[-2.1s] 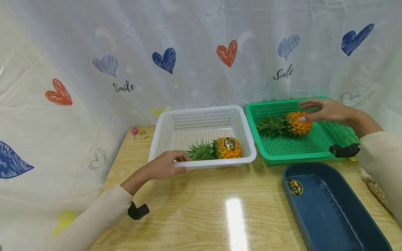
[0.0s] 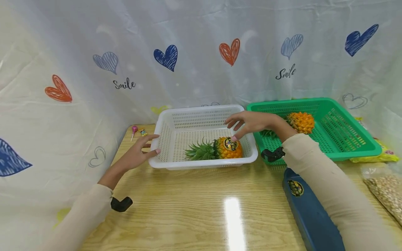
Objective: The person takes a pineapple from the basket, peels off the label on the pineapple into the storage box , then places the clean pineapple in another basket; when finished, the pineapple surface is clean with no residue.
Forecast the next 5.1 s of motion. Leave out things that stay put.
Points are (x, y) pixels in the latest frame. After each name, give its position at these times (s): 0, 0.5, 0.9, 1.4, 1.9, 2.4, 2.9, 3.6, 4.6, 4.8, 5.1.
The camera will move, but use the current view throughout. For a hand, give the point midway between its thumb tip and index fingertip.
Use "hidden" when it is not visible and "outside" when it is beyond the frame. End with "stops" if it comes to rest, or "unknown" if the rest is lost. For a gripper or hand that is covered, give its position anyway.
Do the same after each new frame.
orange pineapple with green crown: (222, 149) (222, 149) (222, 149) (221, 149) (221, 147) (220, 146) (220, 144) (217, 136) (221, 131) (223, 132) (225, 137)
round black and yellow label: (231, 144) (231, 144) (231, 144) (232, 142) (224, 134) (224, 135) (224, 132) (224, 126) (231, 121) (234, 122) (236, 127)
right hand: (225, 131) (217, 136) (215, 142) (214, 145) (216, 144) (217, 145) (216, 142) (214, 134) (218, 128) (220, 128) (222, 134)

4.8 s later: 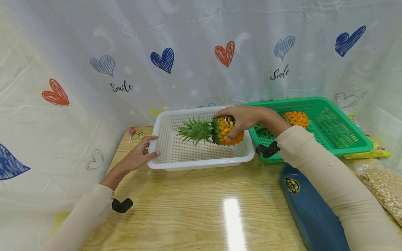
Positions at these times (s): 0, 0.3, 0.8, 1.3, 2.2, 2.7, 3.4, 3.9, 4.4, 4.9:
orange pineapple with green crown: (220, 131) (222, 136) (226, 147) (229, 154) (231, 183) (231, 189) (229, 197) stops
round black and yellow label: (230, 121) (233, 126) (237, 137) (243, 145) (244, 174) (243, 181) (238, 188) (236, 186) stops
left hand: (157, 145) (157, 145) (157, 145) (158, 145) (158, 145) (158, 145) (158, 145) (157, 145) (149, 140) (144, 142)
right hand: (217, 128) (219, 134) (224, 145) (228, 152) (231, 181) (230, 188) (227, 196) (225, 194) stops

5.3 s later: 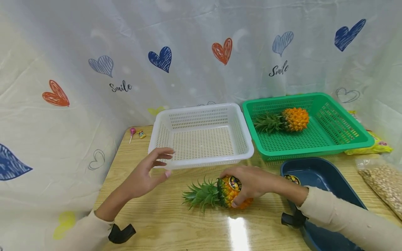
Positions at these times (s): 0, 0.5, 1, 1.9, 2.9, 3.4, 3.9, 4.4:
round black and yellow label: (234, 183) (235, 185) (235, 184) (236, 181) (235, 182) (236, 178) (243, 173) (257, 172)
left hand: (171, 161) (199, 181) (210, 194) (208, 191) stops
right hand: (225, 192) (225, 192) (225, 191) (227, 183) (230, 181) (233, 179) (239, 176) (253, 173)

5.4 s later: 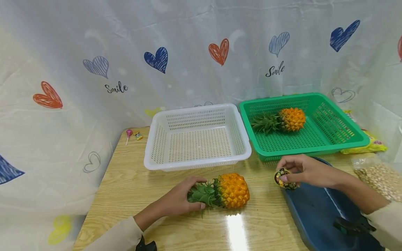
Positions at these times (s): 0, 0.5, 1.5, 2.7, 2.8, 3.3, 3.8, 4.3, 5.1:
round black and yellow label: (283, 178) (290, 182) (301, 201) stops
right hand: (279, 177) (286, 178) (296, 196) (299, 187) (297, 185) (270, 179) (241, 180) (227, 177) (220, 189)

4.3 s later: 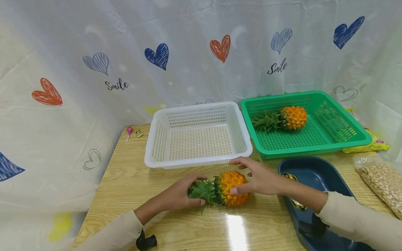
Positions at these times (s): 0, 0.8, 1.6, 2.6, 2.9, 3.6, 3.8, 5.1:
orange pineapple with green crown: (224, 190) (224, 190) (228, 188) (247, 185) (259, 173) (279, 148) (283, 143) (298, 125)
left hand: (205, 190) (205, 190) (203, 188) (193, 176) (190, 167) (190, 158) (189, 161) (190, 165)
right hand: (228, 176) (220, 188) (225, 189) (246, 182) (259, 171) (278, 146) (281, 141) (297, 121)

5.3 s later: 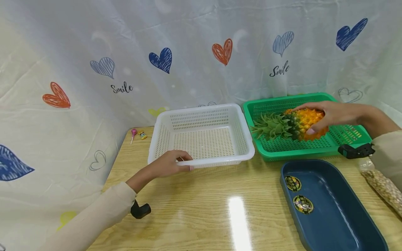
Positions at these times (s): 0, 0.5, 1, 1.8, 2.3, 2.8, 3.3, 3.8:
orange pineapple with green crown: (301, 125) (303, 121) (306, 123) (305, 130) (306, 134) (304, 137) stops
right hand: (300, 119) (305, 115) (309, 117) (306, 123) (307, 126) (305, 130) (305, 130) (304, 127)

